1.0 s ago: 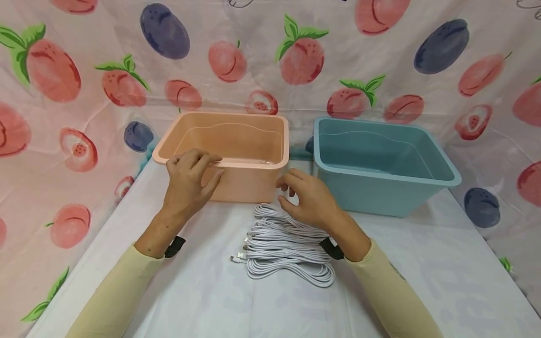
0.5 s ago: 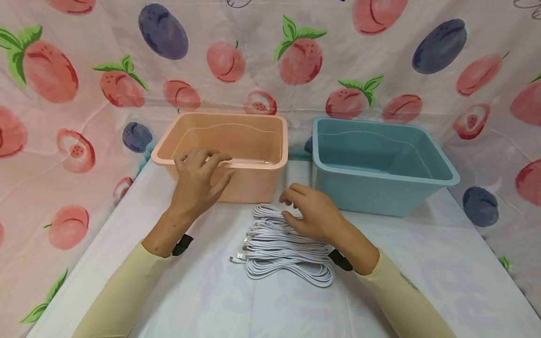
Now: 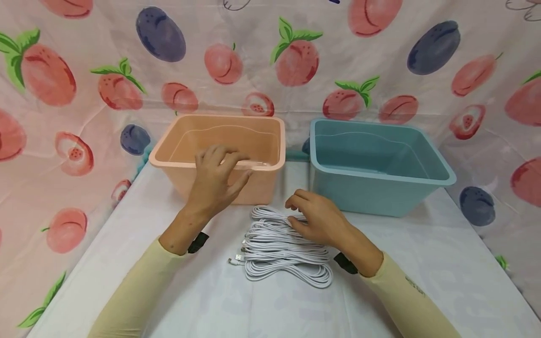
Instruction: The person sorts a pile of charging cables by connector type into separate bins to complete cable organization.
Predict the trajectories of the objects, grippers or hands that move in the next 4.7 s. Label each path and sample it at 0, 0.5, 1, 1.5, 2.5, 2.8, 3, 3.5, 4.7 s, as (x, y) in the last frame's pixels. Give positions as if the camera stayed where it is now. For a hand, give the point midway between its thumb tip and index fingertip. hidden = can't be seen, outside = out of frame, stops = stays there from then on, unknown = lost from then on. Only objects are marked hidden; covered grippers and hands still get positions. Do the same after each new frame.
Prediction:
coiled white charging cable: (276, 214) (276, 214) (276, 214) (276, 214) (276, 214) (292, 217) (292, 217) (294, 216) (311, 215)
left hand: (253, 165) (283, 166) (311, 166) (329, 168) (333, 171) stops
right hand: (290, 214) (290, 212) (287, 214) (287, 213) (288, 213) (287, 212) (291, 210) (299, 209) (325, 216)

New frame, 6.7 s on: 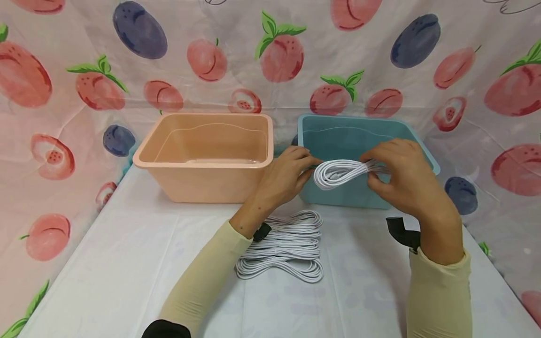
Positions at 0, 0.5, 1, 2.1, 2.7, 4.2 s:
coiled white charging cable: (349, 172) (356, 161) (356, 154) (353, 154) hidden hidden
right hand: (366, 170) (371, 159) (374, 153) (372, 155) (372, 158) (329, 188)

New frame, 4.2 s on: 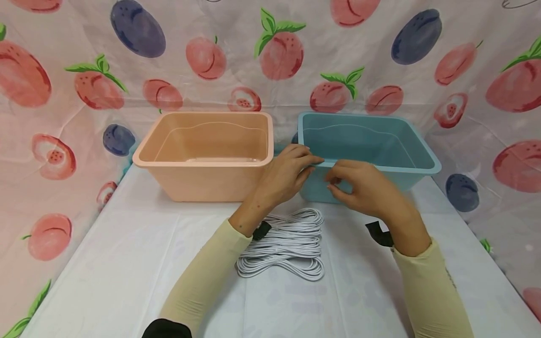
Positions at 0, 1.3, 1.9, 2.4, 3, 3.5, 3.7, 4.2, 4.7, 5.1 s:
right hand: (329, 187) (300, 202) (291, 213) (289, 215) (290, 215) (290, 217) (290, 218) (292, 217) (295, 216) (296, 214)

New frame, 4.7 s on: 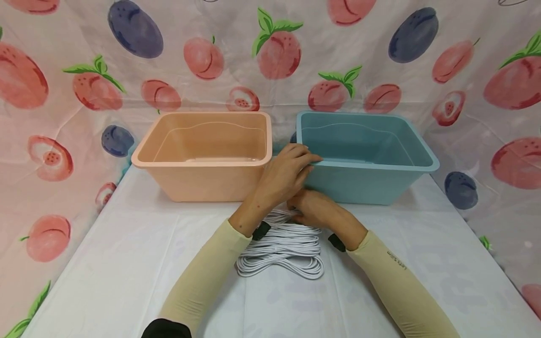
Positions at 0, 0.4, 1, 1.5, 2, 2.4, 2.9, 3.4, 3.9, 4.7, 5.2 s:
coiled white charging cable: (281, 216) (283, 215) (284, 213) (289, 209) (294, 206) (301, 204) (310, 202) (320, 200) (331, 196) (342, 170) (347, 157)
right hand: (294, 215) (295, 213) (297, 212) (308, 210) (316, 207) (322, 204) (330, 202) (337, 200) (344, 196) (357, 171) (361, 157)

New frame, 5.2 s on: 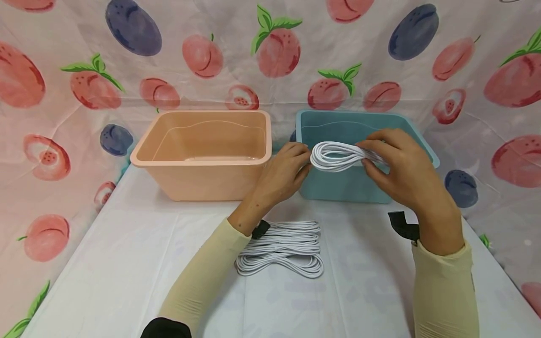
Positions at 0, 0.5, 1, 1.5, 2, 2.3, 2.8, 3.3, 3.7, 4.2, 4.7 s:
right hand: (361, 156) (363, 149) (364, 148) (362, 150) (362, 150) (362, 150) (362, 152) (353, 161) (340, 176) (325, 189) (313, 198)

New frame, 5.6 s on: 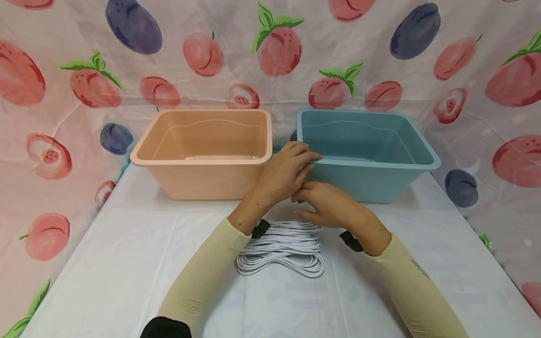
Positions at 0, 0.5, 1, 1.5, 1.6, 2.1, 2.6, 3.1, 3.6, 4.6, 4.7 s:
right hand: (297, 208) (290, 217) (284, 223) (276, 223) (275, 223) (276, 223) (281, 222) (280, 222) (285, 221) (303, 219) (305, 219)

